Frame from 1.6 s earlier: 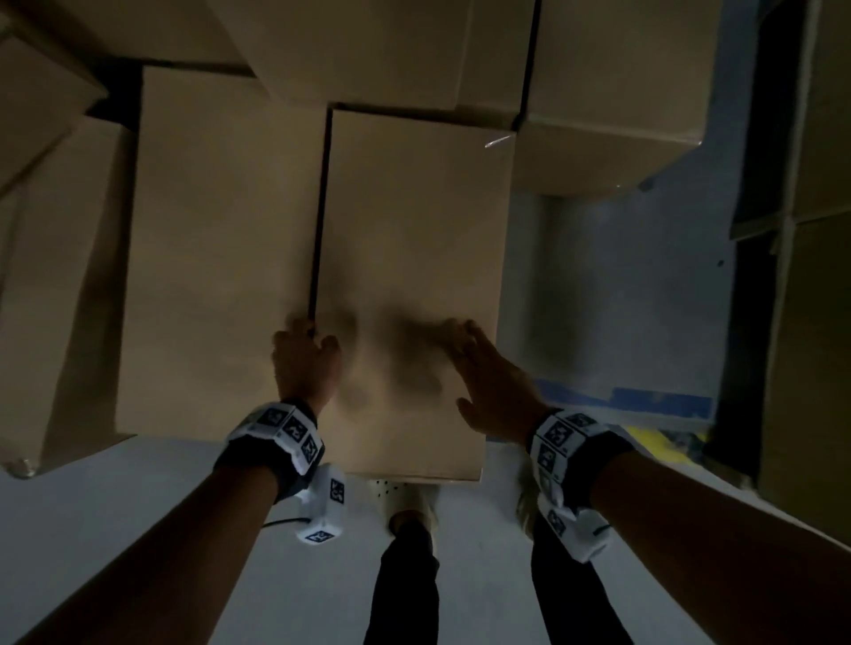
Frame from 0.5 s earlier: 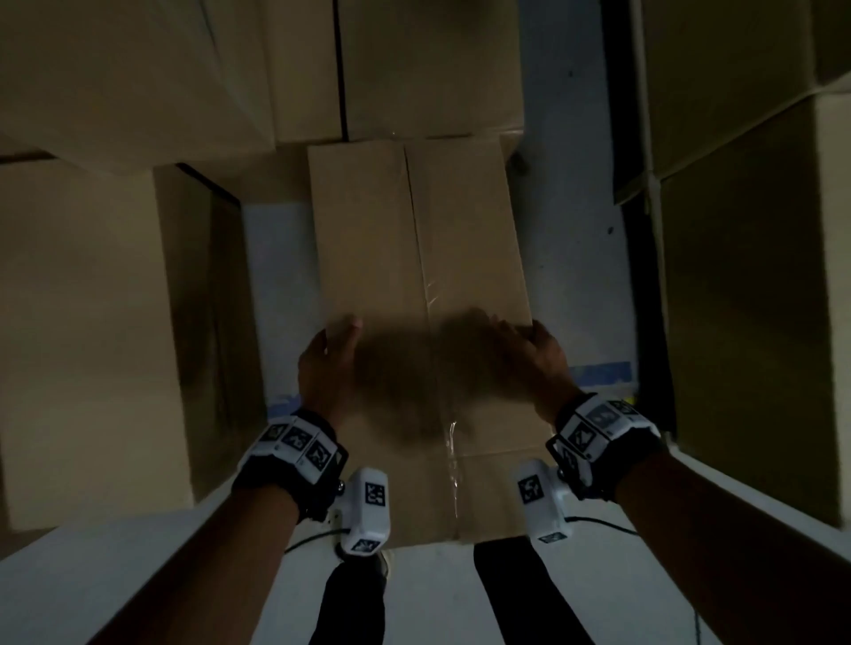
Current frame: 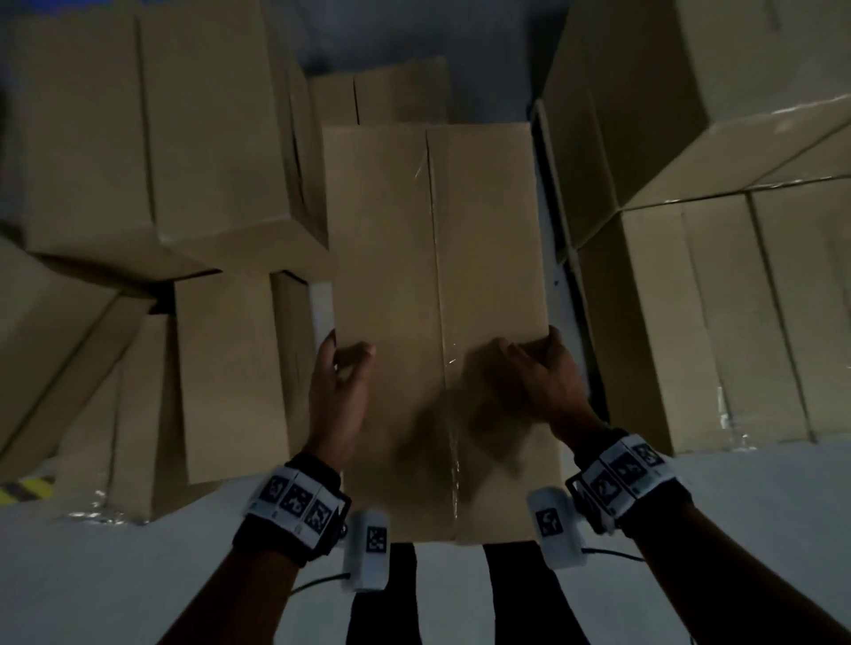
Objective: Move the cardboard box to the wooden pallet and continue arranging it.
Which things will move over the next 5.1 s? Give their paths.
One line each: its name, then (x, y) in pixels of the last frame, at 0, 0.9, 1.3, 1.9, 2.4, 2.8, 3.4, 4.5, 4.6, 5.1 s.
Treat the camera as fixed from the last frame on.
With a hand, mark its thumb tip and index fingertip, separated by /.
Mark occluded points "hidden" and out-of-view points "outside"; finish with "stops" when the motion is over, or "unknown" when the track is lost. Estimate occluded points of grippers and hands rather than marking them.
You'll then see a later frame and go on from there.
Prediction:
brown taped cardboard box: (441, 332) outside hidden hidden hidden outside outside outside outside outside

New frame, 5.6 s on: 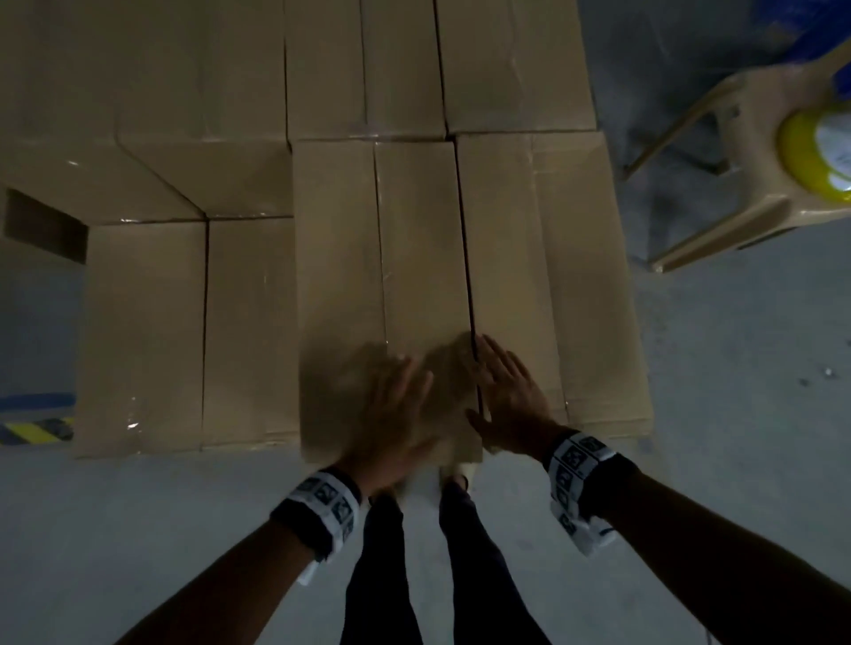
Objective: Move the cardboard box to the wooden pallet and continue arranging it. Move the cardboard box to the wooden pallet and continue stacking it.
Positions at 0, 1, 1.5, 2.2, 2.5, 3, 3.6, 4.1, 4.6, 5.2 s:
brown taped cardboard box: (386, 295) (379, 289) (379, 287) (361, 316) stops
left hand: (436, 431)/(424, 373) (467, 451)/(450, 389) (457, 465)/(454, 385) unknown
right hand: (461, 409)/(468, 345) (498, 441)/(486, 378) (488, 449)/(488, 374) unknown

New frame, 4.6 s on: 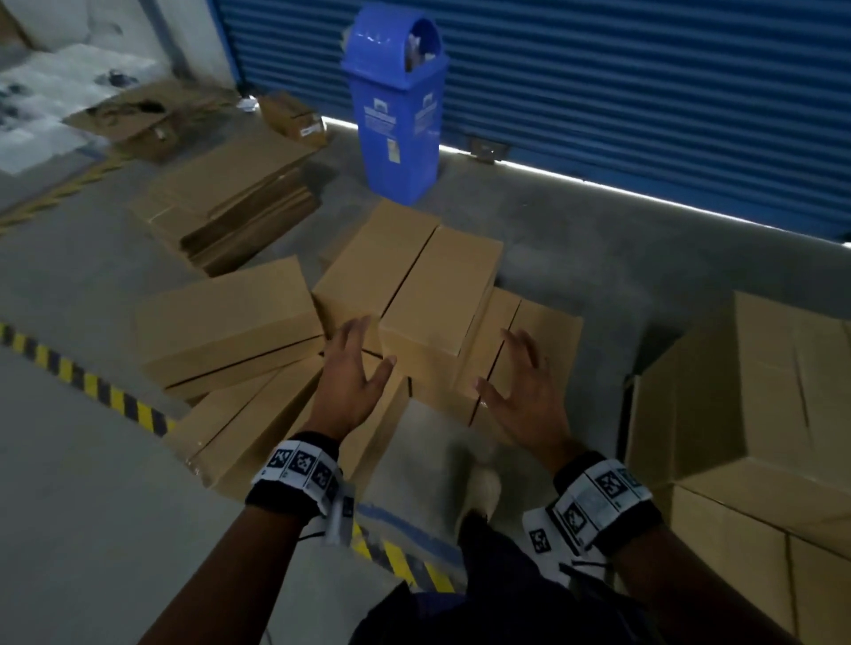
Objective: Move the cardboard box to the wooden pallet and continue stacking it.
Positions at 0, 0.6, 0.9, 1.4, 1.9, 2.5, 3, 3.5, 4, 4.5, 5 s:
brown cardboard box with loose tape: (443, 295) (443, 295) (443, 295) (445, 295) (471, 299) (490, 310) (538, 281) (594, 200) (634, 216) outside hidden
left hand: (392, 358)/(369, 325) (419, 252)/(409, 246) (418, 257)/(413, 258) (418, 282)/(407, 278) (456, 268)/(457, 274) (466, 292)/(464, 304) (512, 247)/(493, 251) (553, 167)/(540, 169) (544, 178)/(538, 152) (830, 468)/(828, 405) unknown
right hand: (475, 381)/(507, 331) (492, 277)/(505, 261) (483, 283)/(493, 273) (457, 301)/(462, 293) (494, 307)/(500, 310) (517, 289)/(524, 301) (573, 258)/(577, 283) (636, 203)/(669, 206) (648, 243)/(742, 250) outside unknown

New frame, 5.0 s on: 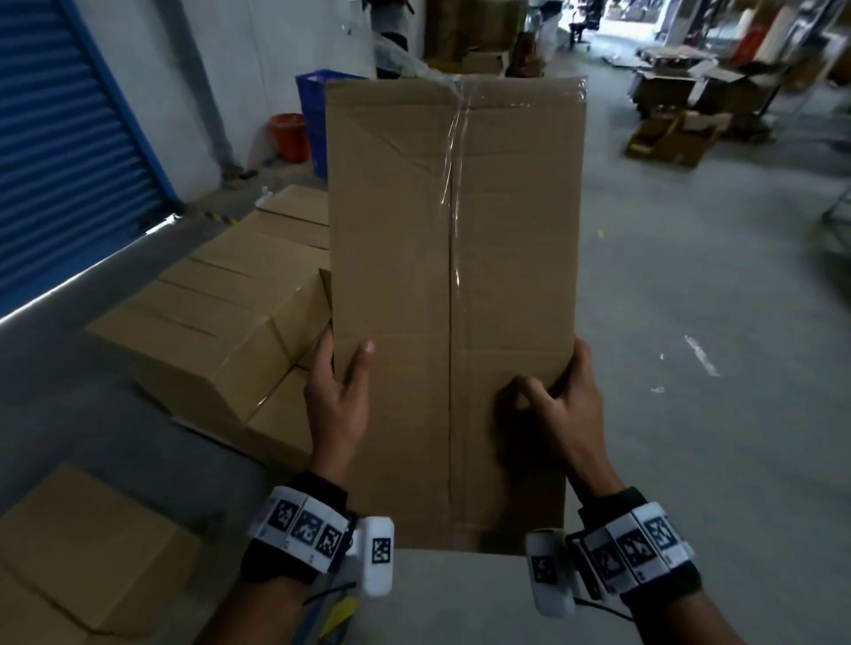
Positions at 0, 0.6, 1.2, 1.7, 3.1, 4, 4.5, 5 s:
brown cardboard box with loose tape: (453, 319) (451, 238) (355, 252) (363, 308) (362, 353) (363, 349) (360, 346) (358, 337)
left hand: (366, 345)/(348, 319) (403, 228)/(388, 232) (343, 222)/(327, 229) (371, 246)/(360, 248) (359, 322)/(336, 340) (391, 315)/(361, 329) (446, 323)/(424, 313) (435, 311)/(419, 308)
right hand: (518, 377)/(550, 329) (505, 231)/(523, 205) (415, 196)/(410, 179) (410, 232)/(398, 214) (387, 294)/(385, 292) (409, 301)/(391, 288) (451, 309)/(423, 297) (443, 294)/(416, 283)

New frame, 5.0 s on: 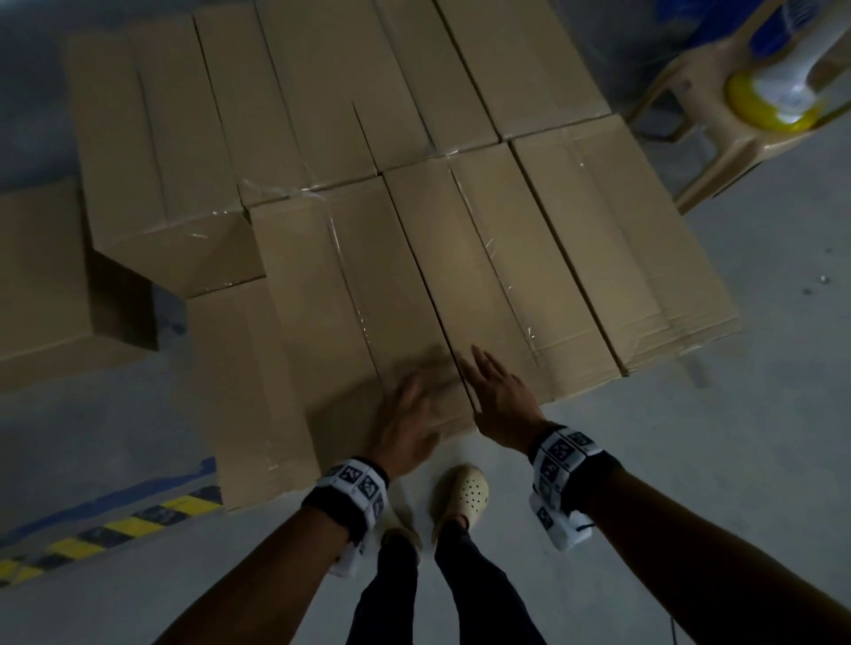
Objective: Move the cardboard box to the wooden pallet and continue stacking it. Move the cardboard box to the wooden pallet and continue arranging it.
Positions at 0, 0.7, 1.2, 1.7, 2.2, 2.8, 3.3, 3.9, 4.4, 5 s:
brown taped cardboard box: (53, 279) (53, 279) (53, 279) (53, 279) (53, 279) (53, 279) (53, 279) (53, 279) (56, 273) (84, 255)
left hand: (439, 427)/(430, 389) (96, 471)/outside unknown
right hand: (480, 411)/(461, 351) (335, 488)/(446, 269) unknown

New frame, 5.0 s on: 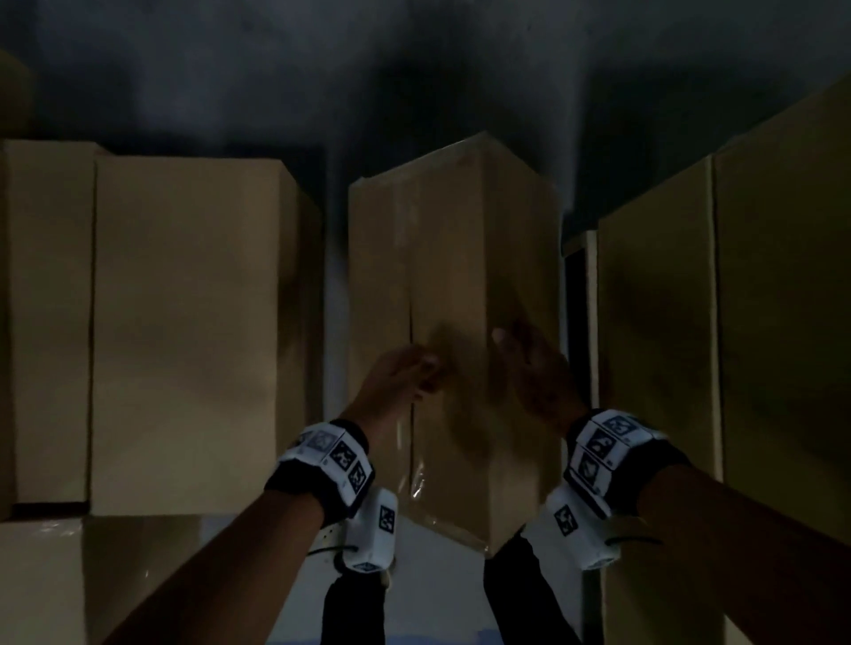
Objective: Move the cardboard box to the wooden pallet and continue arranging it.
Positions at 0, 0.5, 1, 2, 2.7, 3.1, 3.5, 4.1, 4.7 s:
brown taped cardboard box: (445, 339) (467, 339) (485, 349) hidden hidden hidden hidden hidden hidden
left hand: (431, 362)/(439, 369) (407, 346)/(413, 348) (379, 398)/(324, 380) unknown
right hand: (497, 330)/(509, 314) (512, 349)/(540, 332) (694, 390)/(661, 327) unknown

